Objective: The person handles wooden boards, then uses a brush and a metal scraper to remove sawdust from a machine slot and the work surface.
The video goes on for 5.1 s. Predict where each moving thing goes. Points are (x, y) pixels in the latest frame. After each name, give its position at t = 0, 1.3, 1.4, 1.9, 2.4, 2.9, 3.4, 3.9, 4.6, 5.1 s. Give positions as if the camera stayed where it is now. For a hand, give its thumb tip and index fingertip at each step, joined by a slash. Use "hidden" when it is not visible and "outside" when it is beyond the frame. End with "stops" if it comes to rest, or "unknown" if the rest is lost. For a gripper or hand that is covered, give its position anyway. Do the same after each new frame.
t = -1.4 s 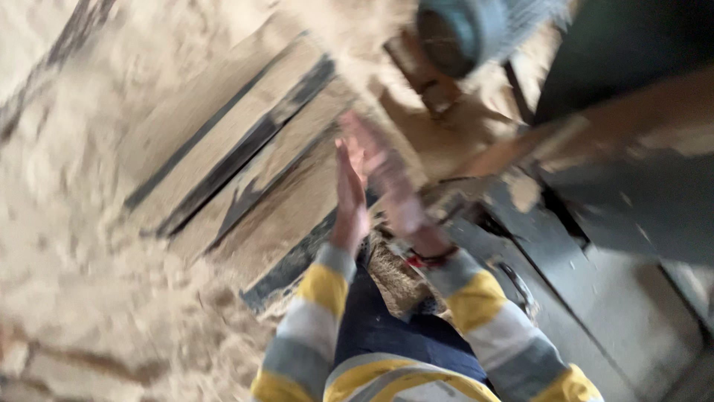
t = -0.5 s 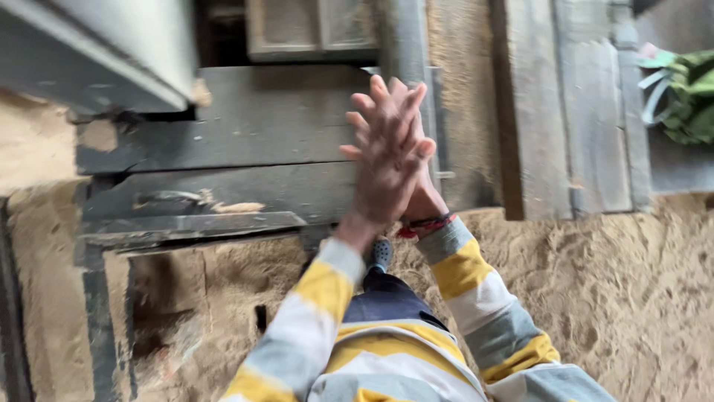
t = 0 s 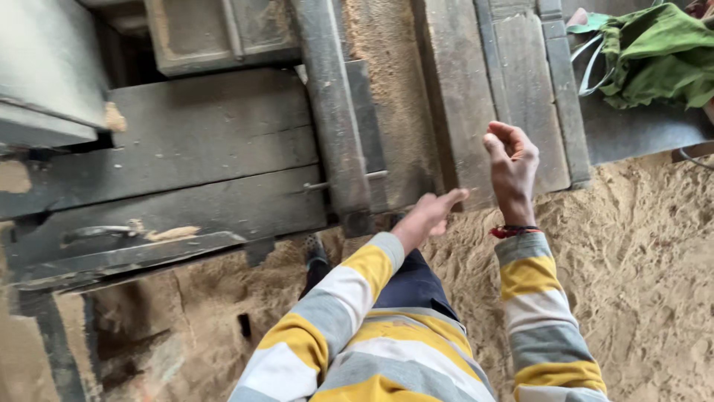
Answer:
wide weathered wooden board: (455, 78) (156, 84) (17, 135) outside outside outside outside stops
thin dark wooden board: (490, 67) (490, 67) (490, 67) (490, 67) (490, 67) (490, 67) (490, 67) (490, 67) (456, 126) (426, 122)
thick gray-brown wooden board: (524, 67) (524, 67) (524, 67) (524, 67) (524, 67) (524, 67) (524, 67) (524, 67) (524, 67) (462, 124)
left hand: (462, 193)/(458, 205) outside outside outside outside outside outside (13, 214)/(34, 206) (436, 198)/(430, 211) (447, 202)/(406, 183)
right hand: (489, 133)/(490, 122) (133, 61)/(142, 52) (44, 114)/(61, 99) outside outside outside outside (13, 208)/(16, 216) (498, 213)/(486, 214) (455, 211)/(445, 207)

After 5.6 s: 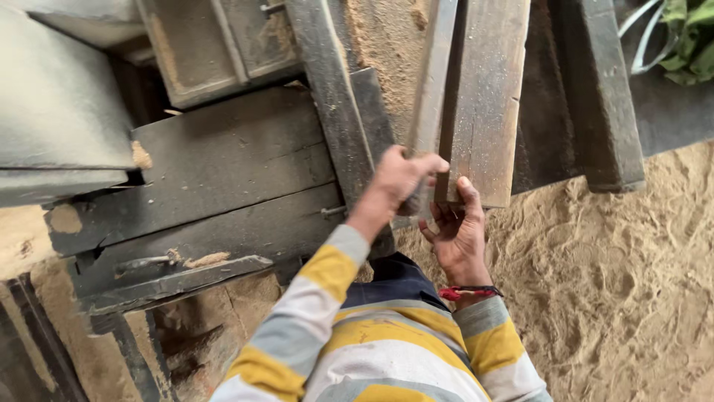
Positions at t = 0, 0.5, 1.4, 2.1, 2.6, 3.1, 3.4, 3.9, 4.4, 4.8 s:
thin dark wooden board: (435, 73) (208, 117) outside outside outside outside stops
thick gray-brown wooden board: (489, 73) (355, 105) (105, 152) hidden hidden hidden hidden (88, 44) (299, 45) outside
left hand: (441, 165)/(422, 159) (247, 164)/(250, 163) outside/(0, 292) outside outside outside (139, 377)/(140, 365) (142, 218)/(186, 194) (223, 182)/(240, 161) outside
right hand: (466, 183)/(454, 187) (287, 195)/(282, 208) (12, 159)/(50, 169) outside (74, 335)/(85, 332) (76, 350)/(79, 351) (46, 363)/(64, 363) (198, 115)/(210, 108) outside (110, 74)/(115, 50)

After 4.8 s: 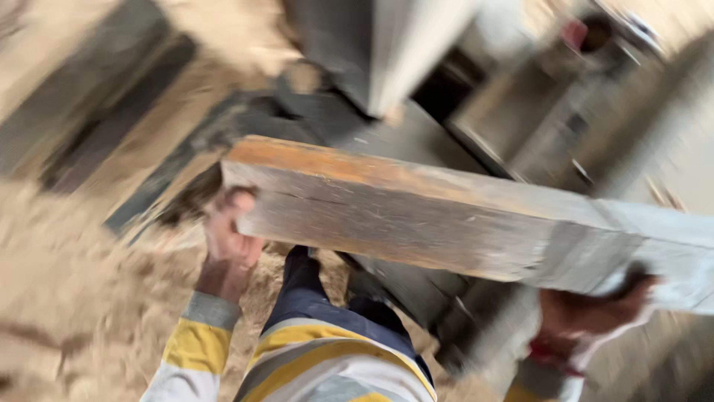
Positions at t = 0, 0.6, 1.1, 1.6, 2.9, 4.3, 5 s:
thick gray-brown wooden board: (496, 223) (153, 172) (157, 155) (176, 139) hidden (105, 140) (105, 140)
dark narrow wooden beam: hidden hidden hidden hidden outside (41, 159) (139, 187)
left hand: (240, 200)/(249, 173) (78, 229)/(110, 223) (124, 183)/(140, 191) (150, 166)/(161, 176) outside (56, 239)/(81, 234) (124, 232)/(136, 232)
right hand: (643, 282)/(612, 229) (232, 140)/(232, 135) (219, 106)/(224, 111) (233, 102)/(239, 105) outside (171, 145)/(184, 152) (223, 155)/(243, 167)

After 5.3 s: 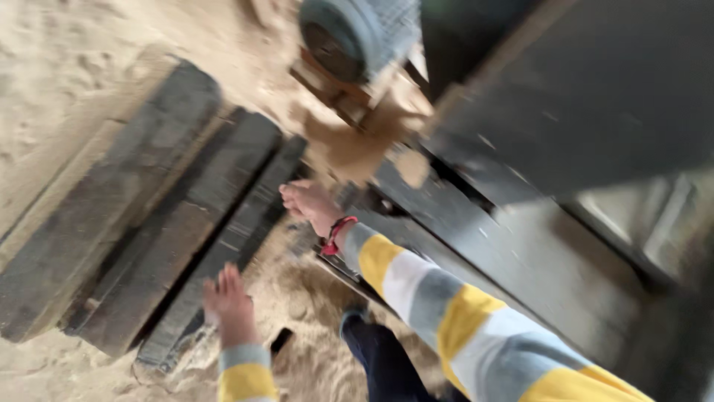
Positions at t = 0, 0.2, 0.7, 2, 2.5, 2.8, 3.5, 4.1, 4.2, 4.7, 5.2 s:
flat rectangular metal scraper: (655, 343) (655, 343) (655, 343) (599, 353) (592, 365) (603, 365) outside outside outside (677, 329) outside
left hand: (198, 269)/(214, 259) (264, 210)/(272, 204) (594, 338)/(584, 324) outside/(698, 394) outside/(704, 395) outside/(702, 392) outside/(680, 348) outside/(689, 345) outside/(687, 342) outside/(678, 335) outside/(675, 332)
right hand: (280, 187)/(286, 194) (330, 193)/(323, 194) (633, 365)/(618, 347) (612, 384)/(601, 383) (613, 398)/(603, 397) (633, 396)/(628, 395) outside outside outside outside outside

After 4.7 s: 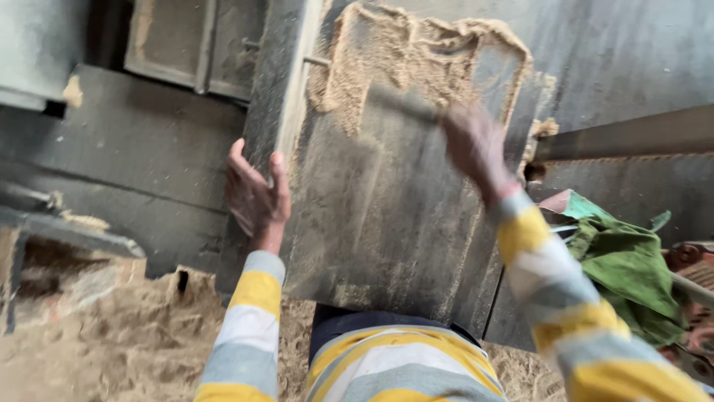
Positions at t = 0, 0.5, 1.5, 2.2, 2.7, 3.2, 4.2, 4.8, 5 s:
flat rectangular metal scraper: (418, 109) (475, 92) (554, 13) outside (402, 17) (351, 62) outside outside outside
left hand: (274, 155)/(238, 142) (283, 155)/(240, 141) (321, 60)/(264, 24) (320, 51)/(268, 21) (320, 52)/(270, 21) (302, 46)/(271, 21) outside outside outside
right hand: (459, 122)/(444, 131) (491, 114)/(491, 117) (551, 35)/(564, 16) outside (440, 20)/(427, 14) (371, 72)/(373, 62) (266, 43)/(284, 11) outside/(247, 0) outside

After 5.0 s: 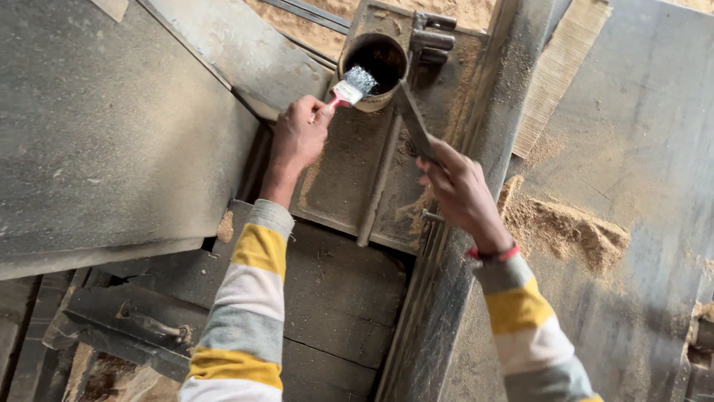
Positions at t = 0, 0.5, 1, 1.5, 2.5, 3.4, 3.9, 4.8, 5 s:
flat rectangular metal scraper: (421, 134) (412, 106) (419, 104) (367, 96) (375, 91) (380, 110) (374, 88) (367, 88) (370, 82)
red-handled paintbrush: (345, 94) (350, 104) (351, 107) (349, 104) (351, 102) (359, 106) (361, 108) (367, 110) (367, 110)
left hand: (330, 105)/(323, 111) (344, 123)/(345, 120) (348, 113)/(353, 113) (349, 112)/(353, 111) (347, 112)/(353, 116) (354, 127)/(341, 100) (356, 129)/(346, 101) (357, 126)/(353, 104) (359, 128)/(354, 103)
right hand: (431, 160)/(421, 134) (423, 139)/(412, 100) (445, 101)/(424, 91) (406, 105)/(377, 99) (408, 90)/(387, 94) (416, 120)/(398, 121) (402, 94)/(384, 90) (401, 92)/(379, 89) (399, 81)/(380, 79)

